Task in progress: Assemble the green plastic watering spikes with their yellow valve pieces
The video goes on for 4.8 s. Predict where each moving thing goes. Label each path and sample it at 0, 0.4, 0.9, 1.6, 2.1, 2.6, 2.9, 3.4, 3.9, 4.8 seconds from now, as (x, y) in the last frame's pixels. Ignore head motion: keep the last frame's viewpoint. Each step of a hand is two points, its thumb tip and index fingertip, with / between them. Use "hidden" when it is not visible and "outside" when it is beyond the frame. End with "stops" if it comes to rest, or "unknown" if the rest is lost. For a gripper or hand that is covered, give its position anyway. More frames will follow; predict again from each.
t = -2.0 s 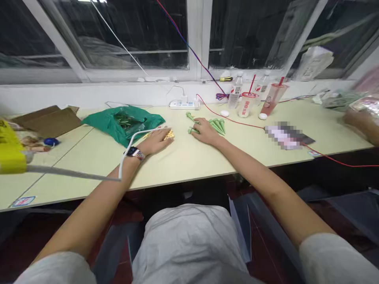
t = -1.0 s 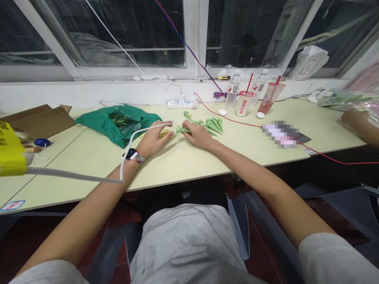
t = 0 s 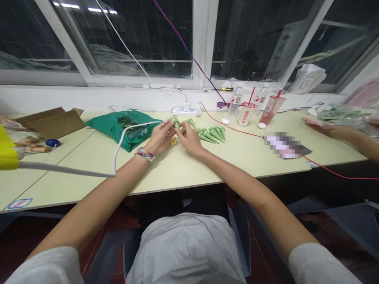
green plastic watering spike: (176, 125) (159, 120) (154, 119) (180, 134) (181, 79) (152, 113) (168, 124) (180, 131) (178, 131) (182, 135)
small yellow valve piece: hidden hidden hidden hidden hidden (180, 134) (184, 126) (183, 127) (183, 127) (184, 131)
left hand: (175, 120)/(175, 120) (159, 112)/(155, 103) (153, 109)/(155, 104) (185, 124)/(182, 108) (185, 78)/(179, 63) (151, 102)/(150, 100) (170, 118)/(169, 115) (179, 126)/(180, 121) (178, 125)/(178, 122) (181, 130)/(181, 127)
right hand: (175, 128)/(177, 128) (173, 140)/(171, 142) (160, 152)/(156, 154) (174, 156)/(174, 160) (163, 165)/(163, 165) (182, 135)/(180, 134) (184, 125)/(186, 126) (182, 128)/(184, 127) (185, 129)/(185, 128) (184, 132)/(184, 133)

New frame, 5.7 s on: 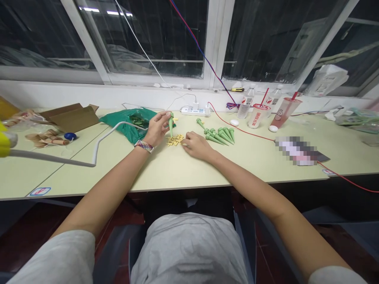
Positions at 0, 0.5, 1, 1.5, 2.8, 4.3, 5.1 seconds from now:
green plastic watering spike: (171, 124) (173, 126) (176, 129) (181, 133) (186, 133) (188, 136) (190, 134)
small yellow valve piece: (175, 119) (178, 122) (181, 125) (185, 130) hidden hidden hidden
small yellow valve piece: hidden (183, 143) (191, 142) (194, 140) (191, 137) (193, 133) (195, 135)
left hand: (172, 115)/(170, 114) (175, 117)/(173, 117) (178, 119)/(176, 119) (184, 126)/(183, 123) (191, 135)/(187, 130) (192, 135)/(188, 128) (194, 135)/(189, 126)
right hand: (184, 145)/(183, 147) (185, 146)/(182, 145) (196, 143)/(190, 143) (197, 141)/(192, 140) (192, 130)/(194, 140) (193, 131)/(195, 134) (193, 130)/(198, 138)

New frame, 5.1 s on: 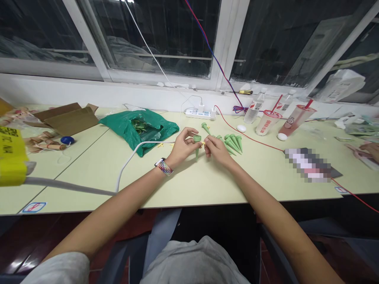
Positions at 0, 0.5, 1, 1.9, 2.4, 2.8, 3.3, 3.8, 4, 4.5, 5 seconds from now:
green plastic watering spike: (197, 143) (198, 141) (199, 137) (200, 139) (201, 139) (200, 143) (203, 141) (205, 143) (203, 144) (205, 139) (205, 141)
left hand: (202, 144)/(197, 134) (203, 146)/(197, 136) (203, 142)/(195, 129) (208, 149)/(201, 145) (207, 147)/(201, 147) (206, 147)/(202, 150) (207, 149)/(202, 150) (206, 148)/(200, 148) (207, 147)/(200, 151) (210, 148)/(203, 147) (209, 144)/(198, 157)

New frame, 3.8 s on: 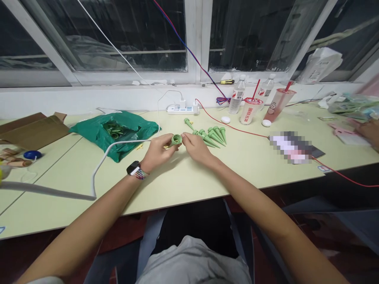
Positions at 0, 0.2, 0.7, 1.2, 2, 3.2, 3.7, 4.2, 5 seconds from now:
green plastic watering spike: (176, 140) (173, 142) (174, 137) (175, 139) (172, 135) (191, 121) (181, 121) stops
green plastic watering spike: hidden hidden hidden (206, 144) (206, 144) (206, 144) (206, 144) (203, 139) (197, 138)
left hand: (184, 146)/(179, 147) (182, 145)/(178, 150) (186, 145)/(181, 145) (186, 142)/(176, 157) (184, 136)/(179, 146) (187, 149)/(190, 150) (187, 151)/(190, 152) (188, 154)/(192, 152) (177, 143)/(180, 140)

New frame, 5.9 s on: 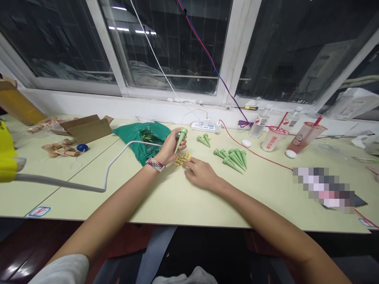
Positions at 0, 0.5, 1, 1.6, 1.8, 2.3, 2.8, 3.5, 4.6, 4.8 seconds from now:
green plastic watering spike: (180, 140) (179, 147) (186, 150) (184, 153) (181, 152) (182, 153) (184, 155) (194, 163) (192, 165) (192, 166)
small yellow valve piece: hidden hidden (194, 169) (196, 166) (198, 166) (203, 165) (203, 162) (199, 158) (195, 160) (195, 160)
left hand: (184, 130)/(184, 133) (185, 134)/(183, 139) (189, 138)/(192, 140) (188, 141)/(192, 143) (187, 137)/(189, 144) (184, 137)/(187, 147) (188, 138)/(190, 146) (196, 143)/(199, 153) (191, 141)/(194, 158) (191, 142)/(195, 158)
right hand: (187, 172)/(184, 170) (190, 171)/(188, 169) (196, 171)/(194, 170) (199, 169)/(196, 167) (200, 167)/(197, 167) (205, 167)/(200, 165) (205, 164)/(202, 164) (196, 159)/(198, 160) stops

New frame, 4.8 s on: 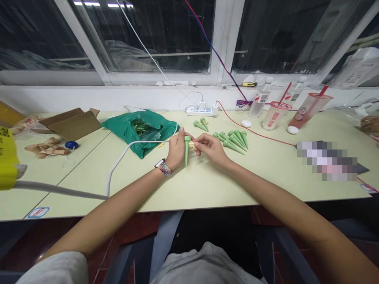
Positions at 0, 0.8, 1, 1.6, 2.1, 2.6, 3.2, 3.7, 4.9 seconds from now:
green plastic watering spike: (187, 148) (188, 151) (188, 147) (190, 152) (189, 152) (189, 149) (183, 142) (187, 140) (188, 140)
small yellow valve piece: (192, 145) (192, 148) (192, 145) (194, 148) (193, 148) (192, 146) (186, 136) (192, 137) (193, 140)
left hand: (185, 126)/(192, 143) (182, 130)/(196, 144) (182, 127)/(194, 141) (185, 130)/(195, 145) (184, 131)/(195, 145) (184, 129)/(194, 144) (181, 123)/(185, 136) (194, 140)/(191, 136) (194, 145)/(193, 139)
right hand: (193, 144)/(195, 145) (191, 147)/(195, 149) (193, 143)/(196, 143) (195, 147)/(200, 155) (194, 148)/(199, 156) (195, 147)/(194, 153) (200, 147)/(195, 145) (200, 147)/(198, 147) (202, 141)/(199, 140)

